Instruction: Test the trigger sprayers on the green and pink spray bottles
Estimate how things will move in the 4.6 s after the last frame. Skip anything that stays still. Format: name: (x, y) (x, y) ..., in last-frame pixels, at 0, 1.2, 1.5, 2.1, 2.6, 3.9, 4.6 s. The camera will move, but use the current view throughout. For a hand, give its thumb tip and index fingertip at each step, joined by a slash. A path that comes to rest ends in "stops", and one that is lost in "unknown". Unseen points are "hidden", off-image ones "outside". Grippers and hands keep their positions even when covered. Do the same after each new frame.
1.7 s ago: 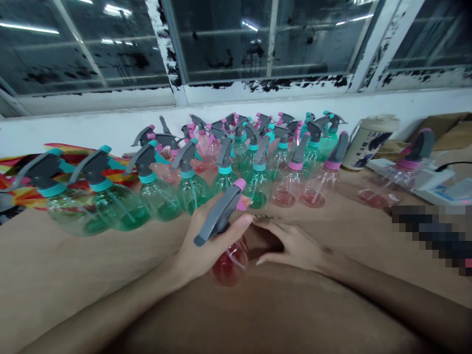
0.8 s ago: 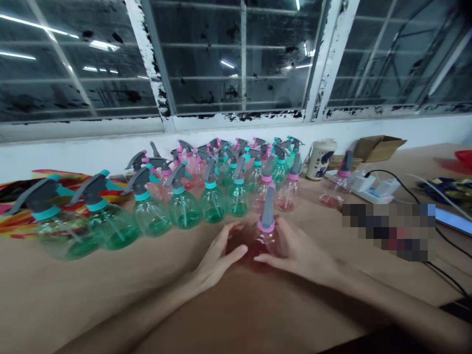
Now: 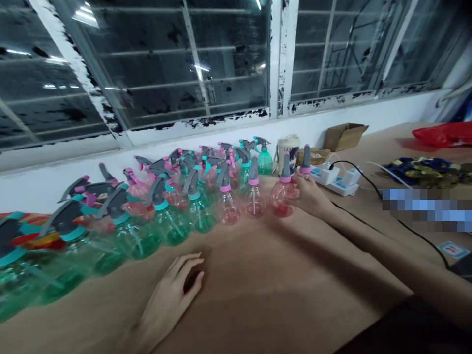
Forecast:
pink spray bottle: (303, 175) (310, 179) (290, 211) (160, 295) (160, 292) (155, 291) (161, 290)
left hand: (200, 273)/(203, 263) (200, 273)/(203, 265) (197, 272)/(202, 265) (174, 290)/(171, 239) (175, 263)/(178, 249) (173, 259)/(177, 259) (170, 270)/(178, 263)
right hand: (285, 197)/(286, 183) (307, 169)/(312, 168) (279, 201)/(289, 194) (169, 287)/(170, 274) (177, 325)/(178, 263) (212, 286)/(203, 260) (212, 286)/(203, 259)

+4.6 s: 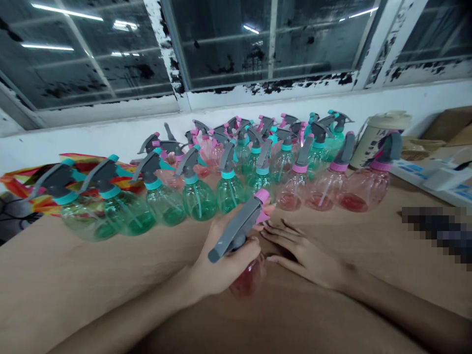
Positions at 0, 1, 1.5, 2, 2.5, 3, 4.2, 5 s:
left hand: (253, 238)/(260, 233) (253, 232)/(261, 219) (257, 226)/(264, 225) (259, 232)/(253, 244) (257, 229)/(265, 222) (255, 225)/(257, 221) (257, 223)/(256, 225) (263, 221)/(260, 198)
right hand: (272, 262)/(261, 232) (273, 262)/(261, 233) (273, 262)/(261, 234) (273, 263)/(261, 235) (273, 262)/(261, 233) (273, 261)/(261, 234) (273, 261)/(261, 233) (263, 293)/(257, 234)

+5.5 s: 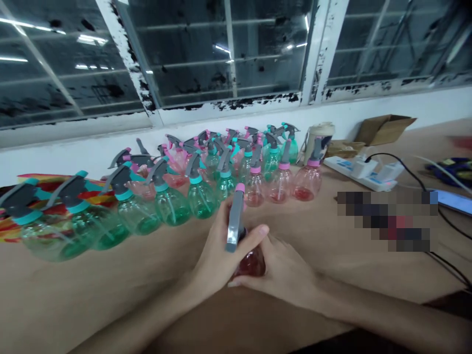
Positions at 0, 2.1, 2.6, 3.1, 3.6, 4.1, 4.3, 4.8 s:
pink spray bottle: (247, 246) (336, 174) stops
green spray bottle: (43, 228) (43, 228) (39, 244) (75, 264) (125, 292) (223, 248) (219, 249) (207, 232)
left hand: (261, 228)/(243, 194) (45, 269)/(51, 273) (44, 240)/(25, 239) unknown
right hand: (236, 285)/(246, 247) (267, 227)/(264, 218) (160, 322)/(159, 315) (187, 308)/(183, 305) (204, 303)/(201, 254) (225, 294)/(221, 235) (221, 292)/(215, 238) (236, 273)/(224, 226)

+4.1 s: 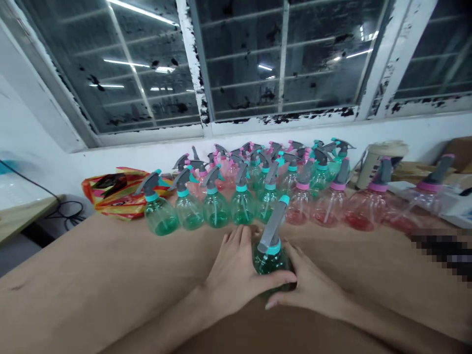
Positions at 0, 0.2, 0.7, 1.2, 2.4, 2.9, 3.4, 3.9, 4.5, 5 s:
green spray bottle: (271, 258) (268, 257) (255, 237) (251, 230) (251, 230) (251, 231) (251, 231) stops
left hand: (293, 278)/(269, 238) (289, 246)/(274, 211) (260, 222)/(267, 204) (256, 219)/(266, 198) (258, 220)/(264, 205) (258, 221)/(265, 205) (258, 220)/(264, 208) (257, 220)/(262, 213) stops
right hand: (269, 306)/(265, 243) (264, 303)/(258, 245) (277, 288)/(264, 235) (279, 270)/(269, 240) (280, 261)/(269, 239) stops

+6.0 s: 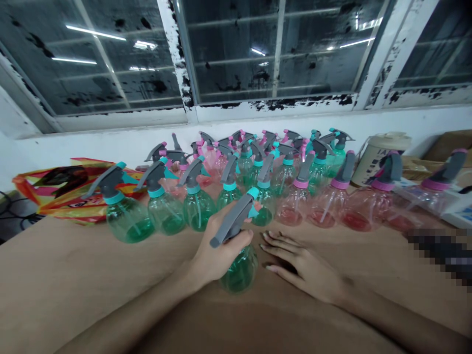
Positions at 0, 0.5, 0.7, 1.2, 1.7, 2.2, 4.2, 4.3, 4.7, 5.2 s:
green spray bottle: (237, 250) (238, 250) (237, 249) (237, 250) (236, 251) (238, 249) hidden (88, 215) stops
green spray bottle: (125, 210) (125, 210) (125, 210) (125, 210) (125, 210) (125, 210) (110, 227) (105, 231) (74, 301) (170, 336)
right hand: (272, 270)/(261, 247) (272, 270)/(261, 247) (272, 270)/(261, 247) (272, 270)/(261, 247) (272, 270)/(261, 247) (272, 270)/(261, 248) (95, 229)/(130, 197) (89, 232)/(126, 200) (60, 315)/(118, 254) outside/(189, 289)

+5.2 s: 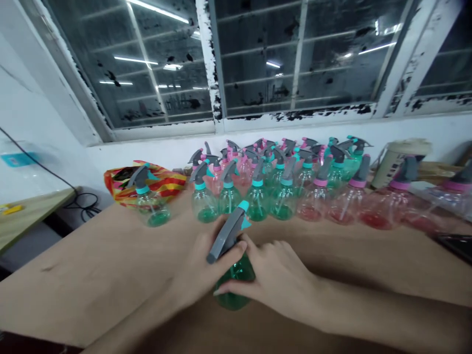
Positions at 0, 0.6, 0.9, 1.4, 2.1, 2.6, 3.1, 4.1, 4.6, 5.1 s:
green spray bottle: (234, 265) (277, 230) (279, 221) (278, 219) (278, 215) (276, 221) (277, 216) stops
left hand: (240, 243)/(244, 228) (279, 219)/(289, 200) (284, 216)/(290, 212) (284, 218)/(294, 200) (281, 215)/(288, 212) (280, 218)/(288, 208) (283, 213)/(286, 214) (280, 215)/(284, 213) (278, 215)/(286, 201) (279, 215)/(287, 205)
right hand: (217, 293)/(234, 250) (298, 261)/(288, 233) (298, 258)/(288, 234) (299, 255)/(288, 234) stops

